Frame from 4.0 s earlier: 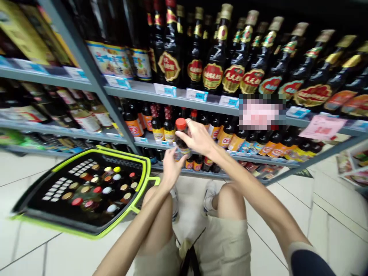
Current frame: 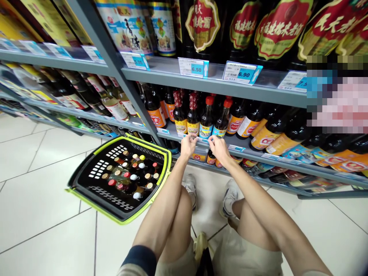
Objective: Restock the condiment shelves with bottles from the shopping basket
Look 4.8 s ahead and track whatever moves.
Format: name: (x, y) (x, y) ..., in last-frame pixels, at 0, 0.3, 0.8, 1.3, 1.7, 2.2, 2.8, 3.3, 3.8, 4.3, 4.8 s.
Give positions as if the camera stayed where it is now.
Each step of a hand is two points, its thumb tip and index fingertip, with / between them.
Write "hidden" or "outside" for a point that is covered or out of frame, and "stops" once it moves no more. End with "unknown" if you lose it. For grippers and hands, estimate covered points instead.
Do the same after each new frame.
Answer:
left hand: (197, 138)/(197, 137) (197, 138)/(198, 139) (200, 138)/(201, 139) (201, 138)/(202, 138) (201, 138)/(203, 139) (201, 138)/(202, 140) (205, 136)/(199, 134) (208, 135)/(200, 135) stops
right hand: (209, 141)/(208, 141) (210, 140)/(208, 141) (213, 141)/(212, 140) (215, 143)/(215, 141) (218, 145)/(214, 142) (217, 145)/(214, 142) (217, 139)/(225, 130) (216, 138)/(223, 133) stops

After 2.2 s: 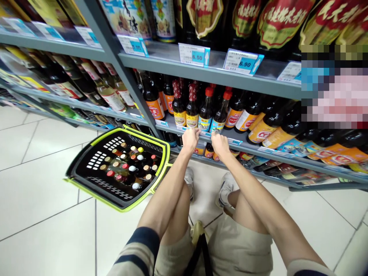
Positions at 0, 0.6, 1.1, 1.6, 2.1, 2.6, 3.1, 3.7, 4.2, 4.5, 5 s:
left hand: (200, 131)/(201, 133) (204, 128)/(198, 127) (207, 128)/(199, 128) (207, 128)/(201, 128) (208, 129)/(199, 126) (208, 129)/(199, 126) (209, 128)/(199, 126) (205, 119)/(199, 118) (214, 109)/(207, 103) (213, 106)/(207, 107) (213, 106)/(206, 107)
right hand: (216, 138)/(213, 135) (216, 132)/(224, 123) (215, 131)/(221, 126) (215, 132)/(222, 127) (214, 132)/(221, 126) (214, 133)/(221, 127) (214, 132)/(221, 126) (214, 132)/(221, 125) (216, 123)/(225, 112) stops

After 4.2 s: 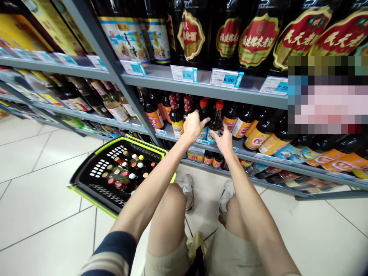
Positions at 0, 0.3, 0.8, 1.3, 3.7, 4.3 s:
dark fish sauce bottle with white cap and orange label: hidden hidden hidden hidden (119, 192) (160, 171)
left hand: (208, 119)/(202, 113) (207, 116)/(202, 116) (207, 116)/(201, 116) (179, 138)/(183, 141) (99, 191)/(95, 183) (114, 81)/(130, 100)
right hand: (211, 131)/(220, 120) (211, 132)/(220, 120) (210, 133)/(220, 121) (212, 139)/(217, 131) (170, 184)/(167, 169) (164, 212)/(171, 176)

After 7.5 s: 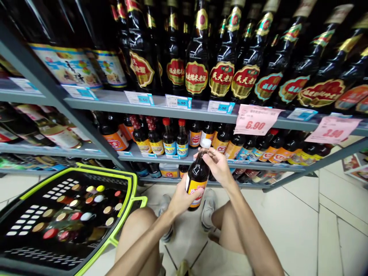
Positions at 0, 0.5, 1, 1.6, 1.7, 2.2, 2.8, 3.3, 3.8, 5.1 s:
dark fish sauce bottle with white cap and orange label: (197, 177) (202, 147) (205, 147) (198, 144) (197, 144) (196, 139) stops
left hand: (203, 189)/(198, 176) (204, 163)/(194, 152) (201, 155)/(194, 141) (198, 154)/(192, 141) (197, 154)/(191, 142) (195, 154)/(190, 145) (197, 158)/(191, 145) (198, 160)/(188, 146) (198, 163)/(188, 147) (194, 164)/(189, 152)
right hand: (202, 156)/(198, 153) (205, 134)/(204, 125) (205, 146)/(205, 136) (199, 144)/(199, 136) (198, 143)/(198, 135) (197, 131)/(196, 127) (200, 128)/(202, 122) (195, 146)/(202, 139) (193, 149)/(199, 141) (196, 154)/(197, 147)

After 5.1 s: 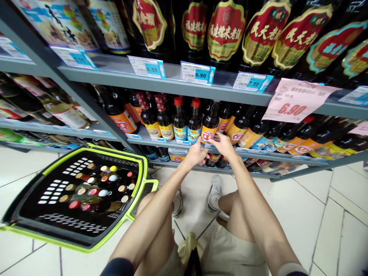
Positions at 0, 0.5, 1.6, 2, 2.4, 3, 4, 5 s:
left hand: (207, 151)/(201, 137) (205, 151)/(201, 137) (204, 146)/(205, 145) (205, 146)/(207, 144) (205, 146)/(205, 145) (205, 144)/(205, 144) (207, 142)/(201, 142) (208, 145)/(203, 149)
right hand: (208, 140)/(210, 133) (208, 140)/(209, 133) (215, 146)/(214, 145) (212, 145)/(209, 145) (216, 145)/(213, 145) (218, 145)/(216, 146) (210, 139)/(213, 135) (212, 135)/(213, 133)

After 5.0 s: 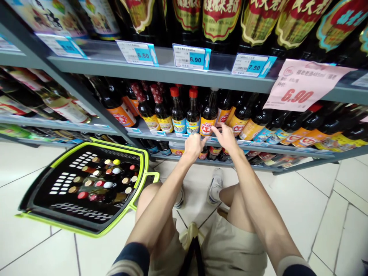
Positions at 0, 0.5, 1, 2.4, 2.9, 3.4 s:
dark bottle with yellow-green label: hidden hidden hidden hidden (115, 195) (76, 189)
left hand: (208, 137)/(203, 142) (107, 184)/(105, 191) unknown
right hand: (211, 127)/(213, 125) (181, 142)/(186, 149) (139, 198)/(132, 201) (138, 195)/(132, 198) (138, 196)/(133, 200) (141, 186)/(139, 171)

